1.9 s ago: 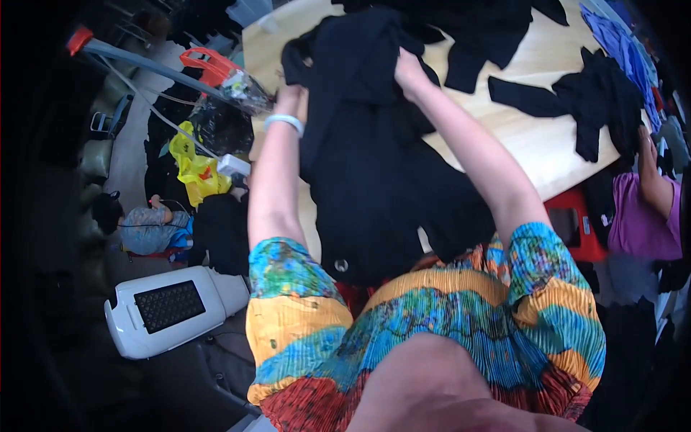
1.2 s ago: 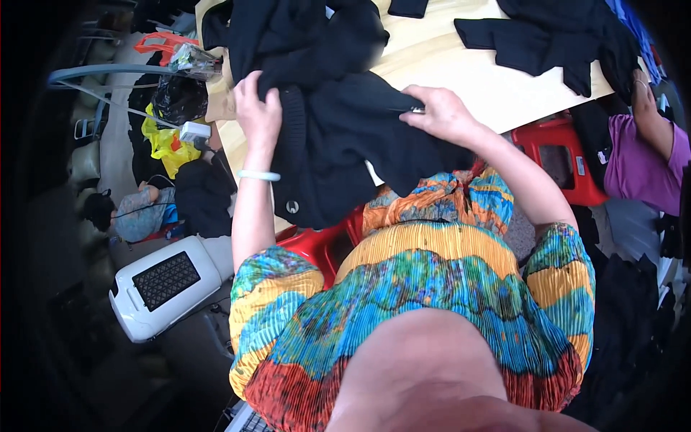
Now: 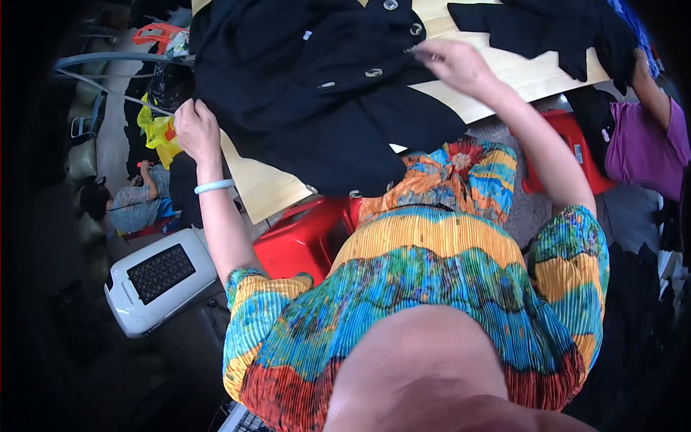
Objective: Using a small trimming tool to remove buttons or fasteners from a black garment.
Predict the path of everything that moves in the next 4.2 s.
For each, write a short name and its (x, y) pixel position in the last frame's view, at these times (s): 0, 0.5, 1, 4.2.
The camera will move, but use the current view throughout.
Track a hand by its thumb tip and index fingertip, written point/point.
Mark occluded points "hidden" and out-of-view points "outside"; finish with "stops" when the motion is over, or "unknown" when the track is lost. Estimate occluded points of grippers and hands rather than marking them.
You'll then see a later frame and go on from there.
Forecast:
black knit cardigan with large buttons: (318, 92) (311, 94) (318, 81) (375, 57)
small metal thread snips: (423, 55) (346, 89) (315, 98) (261, 80)
left hand: (197, 99)/(193, 99) (159, 112)/(163, 108) (280, 67)/(287, 58) (198, 38)/(182, 22)
right hand: (426, 53)/(420, 44) (345, 95)/(342, 75) (314, 109)/(312, 90) (258, 99)/(260, 71)

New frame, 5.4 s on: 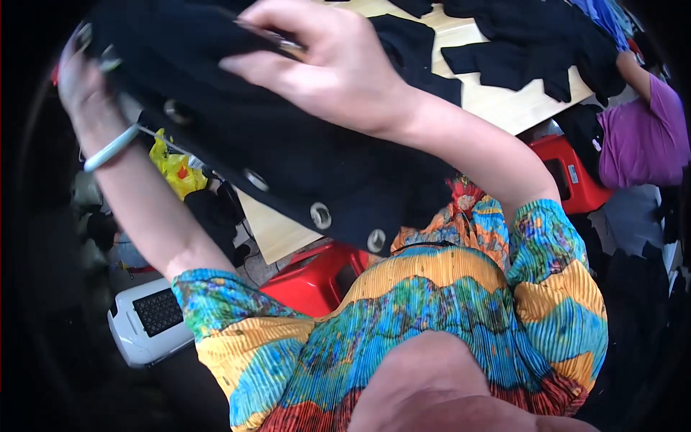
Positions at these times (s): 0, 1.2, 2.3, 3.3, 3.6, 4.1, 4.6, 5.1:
black knit cardigan with large buttons: (302, 135) (345, 140) (349, 138) (357, 129) (358, 136) (359, 128) (353, 129) (347, 138)
small metal thread snips: (270, 38) (374, 80) (384, 83) (361, 112) (379, 92) (396, 80) (412, 69) (378, 105)
right hand: (242, 85)/(249, 50) (349, 97)/(338, 75) (373, 99)/(383, 72) (377, 120)/(360, 130) (360, 110)/(367, 66) (352, 10)/outside (389, 80)/(392, 45) (356, 115)/(365, 74)

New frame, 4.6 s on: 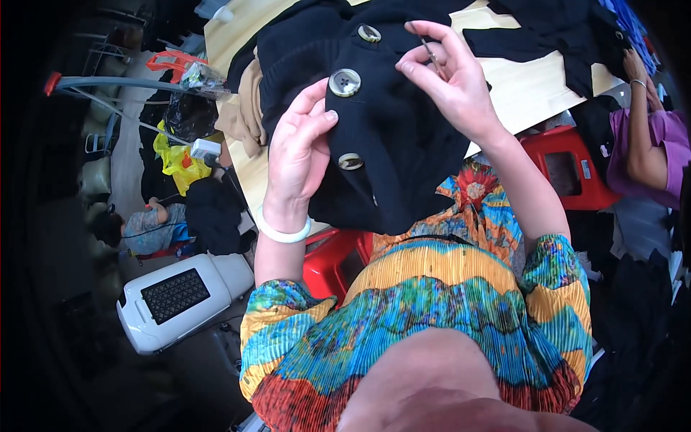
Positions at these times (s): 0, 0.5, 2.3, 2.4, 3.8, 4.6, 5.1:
black knit cardigan with large buttons: (367, 119) (360, 129) (378, 127) (379, 127) (387, 114) (383, 120) (378, 130)
small metal thread snips: (432, 56) (394, 94) (400, 109) (412, 99) (420, 149) (427, 97) (430, 63)
left hand: (332, 110)/(336, 76) (353, 113)/(324, 67) (360, 119)/(369, 103) (360, 120)/(369, 103) (368, 137)/(366, 109) (345, 109)/(363, 92) (398, 157)/(375, 116)
right hand: (407, 67)/(410, 29) (370, 104)/(380, 61) (408, 110)/(410, 97) (415, 97)/(418, 83) (412, 159)/(418, 147) (454, 58)/(458, 46) (396, 66)/(406, 33)

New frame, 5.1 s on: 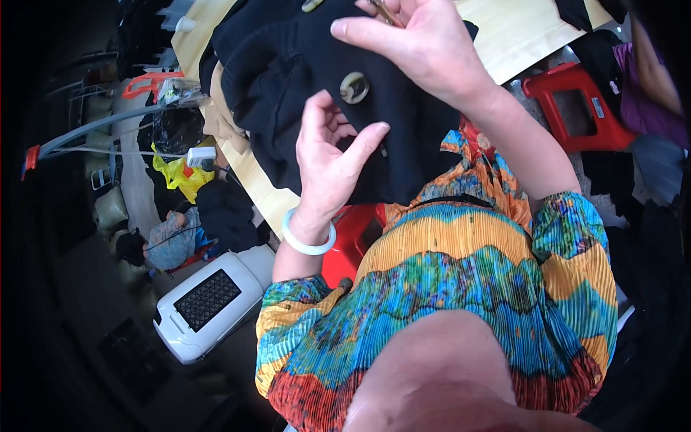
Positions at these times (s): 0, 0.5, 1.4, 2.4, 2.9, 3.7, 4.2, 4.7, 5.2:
black knit cardigan with large buttons: (345, 97) (348, 97) (355, 98) (347, 82) (347, 82) (347, 97) (351, 84) (353, 82) (346, 80)
small metal thread snips: (383, 12) (368, 8) (429, 47) (400, 108) (398, 105) (412, 63) outside outside (384, 51)
left hand: (376, 121)/(343, 83) (321, 79)/(337, 66) (325, 90)/(331, 87) (319, 101)/(321, 69) (327, 101)/(328, 70) (270, 25)/(300, 10) (303, 59)/(329, 45) (308, 67)/(323, 59) (331, 69)/(349, 57)
right hand: (345, 24)/outside (352, 28)/outside (402, 54)/(405, 29) (393, 122)/(398, 105) (389, 116)/(395, 102) (391, 72)/(391, 25) (355, 7)/outside (349, 12)/outside (375, 55)/(360, 24)

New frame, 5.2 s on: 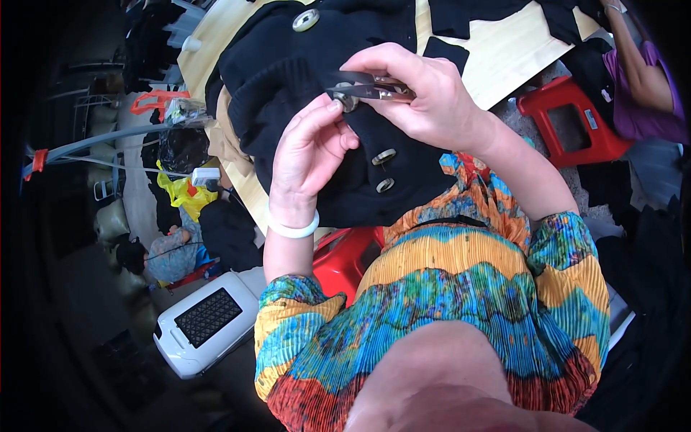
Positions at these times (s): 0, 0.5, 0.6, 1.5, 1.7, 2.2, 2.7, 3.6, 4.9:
black knit cardigan with large buttons: (340, 113) (344, 99) (346, 101) (339, 111) (346, 108) (348, 111) (337, 120) (352, 117) (352, 116)
small metal thread snips: (373, 87) (430, 90) (414, 129) (421, 113) (446, 79) (484, 30) (377, 44) (408, 87) (397, 94)
left hand: (326, 103)/(342, 91) (330, 121)/(331, 91) (332, 122)/(331, 90) (341, 138)/(333, 99) (317, 144)/(319, 96) (295, 140)/(302, 90) (260, 40)/(286, 26) (339, 117)/(342, 79) (338, 114)/(340, 79)
right hand: (365, 91)/(350, 63) (422, 110)/(421, 81) (407, 142)/(407, 119) (402, 114)/(404, 100) (437, 51)/(423, 37) (453, 30)/(452, 25) (352, 75)/(354, 37) (400, 103)/(405, 71) (394, 107)/(398, 82)

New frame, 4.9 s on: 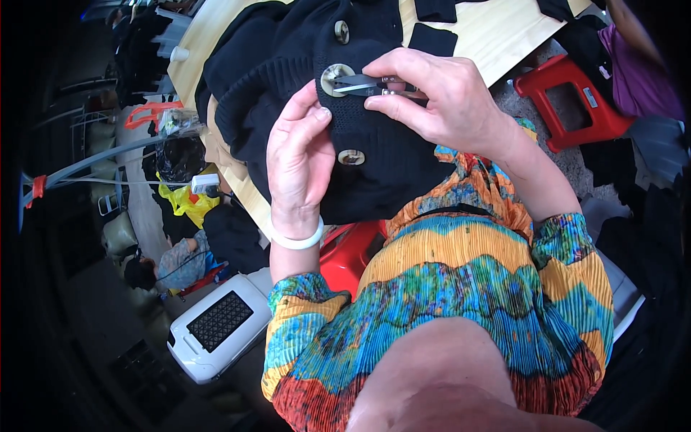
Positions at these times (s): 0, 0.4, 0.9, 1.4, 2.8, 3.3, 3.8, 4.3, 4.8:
black knit cardigan with large buttons: (335, 113) (335, 113) (338, 111) (338, 111) (344, 113) (352, 113) (339, 98) (338, 92) (336, 92)
small metal thread snips: (378, 86) (391, 77) (387, 82) (382, 82) (377, 78) (407, 52) (395, 120) (377, 117) (391, 108)
left hand: (320, 113)/(320, 77) (321, 112)/(323, 78) (326, 114)/(330, 81) (323, 113)/(324, 79) (329, 88)/(346, 78) (335, 94)/(347, 87) (297, 102)/(316, 79) (295, 115)/(315, 90) (299, 117)/(323, 83)
right hand: (376, 101)/(378, 74) (384, 95)/(390, 72) (383, 95)/(386, 73) (384, 96)/(387, 73) (370, 87)/(358, 66) (394, 62)/(385, 45) (393, 133)/(387, 118) (386, 130)/(380, 125) (397, 113)/(379, 104)

